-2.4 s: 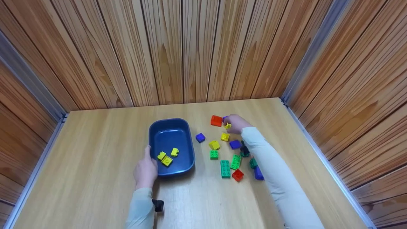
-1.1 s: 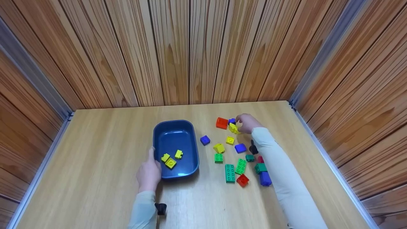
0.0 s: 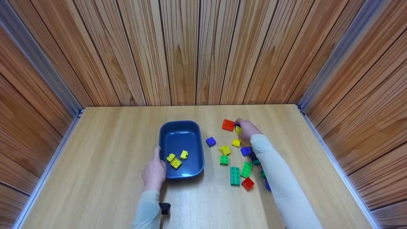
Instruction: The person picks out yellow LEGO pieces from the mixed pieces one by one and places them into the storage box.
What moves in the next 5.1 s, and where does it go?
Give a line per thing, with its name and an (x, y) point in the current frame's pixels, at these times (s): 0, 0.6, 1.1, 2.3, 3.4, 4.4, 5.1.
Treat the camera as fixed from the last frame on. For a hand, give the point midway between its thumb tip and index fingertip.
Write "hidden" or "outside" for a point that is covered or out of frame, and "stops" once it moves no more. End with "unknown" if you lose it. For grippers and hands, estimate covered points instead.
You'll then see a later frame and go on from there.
long yellow LEGO brick: (238, 130) (239, 132) (241, 135) (236, 127) (213, 125) (177, 140) (174, 146)
right hand: (240, 130) (242, 133) (244, 137) (238, 130) (215, 127) (179, 142) (176, 146)

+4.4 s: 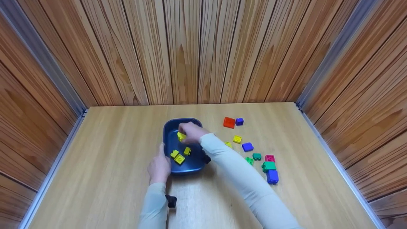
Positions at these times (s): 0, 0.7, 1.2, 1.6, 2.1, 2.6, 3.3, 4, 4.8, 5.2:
long yellow LEGO brick: (181, 136) (178, 142) (175, 142) (175, 144) (179, 146) stops
right hand: (183, 138) (180, 143) (177, 143) (178, 146) (181, 142) (185, 137) (208, 125) (232, 131) (239, 138) (237, 139)

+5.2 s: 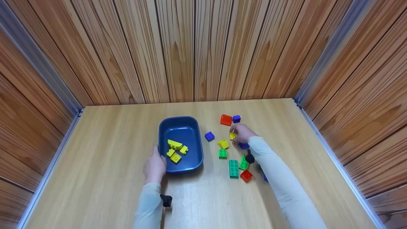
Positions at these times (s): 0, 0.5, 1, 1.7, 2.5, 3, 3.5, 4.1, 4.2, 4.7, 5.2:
small square yellow LEGO brick: (233, 136) (232, 136) (232, 136) (232, 133) (210, 122) (187, 126) (181, 131) (179, 135) (180, 136) (179, 140) (179, 140)
right hand: (234, 137) (232, 139) (232, 139) (232, 135) (209, 124) (188, 127) (181, 132) (181, 137) stops

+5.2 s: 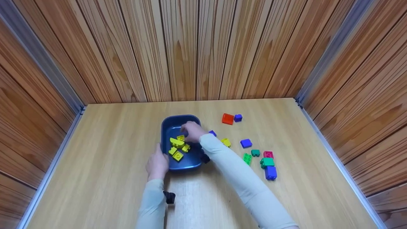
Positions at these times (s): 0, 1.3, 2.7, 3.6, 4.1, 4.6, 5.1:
chunky yellow LEGO brick: (226, 142) (226, 142) (226, 142) (227, 140) (229, 136) (226, 128) (218, 122)
right hand: (185, 136) (216, 126) (221, 139) (227, 143) (228, 138) (226, 131) (218, 124)

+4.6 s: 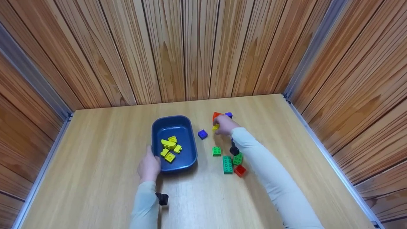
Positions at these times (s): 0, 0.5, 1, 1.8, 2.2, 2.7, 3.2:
chunky yellow LEGO brick: (216, 127) (208, 122) (189, 117) (163, 129) (162, 133) (163, 136) (163, 136)
right hand: (217, 129) (208, 124) (190, 119) (165, 129) (164, 134) (166, 136) (170, 132)

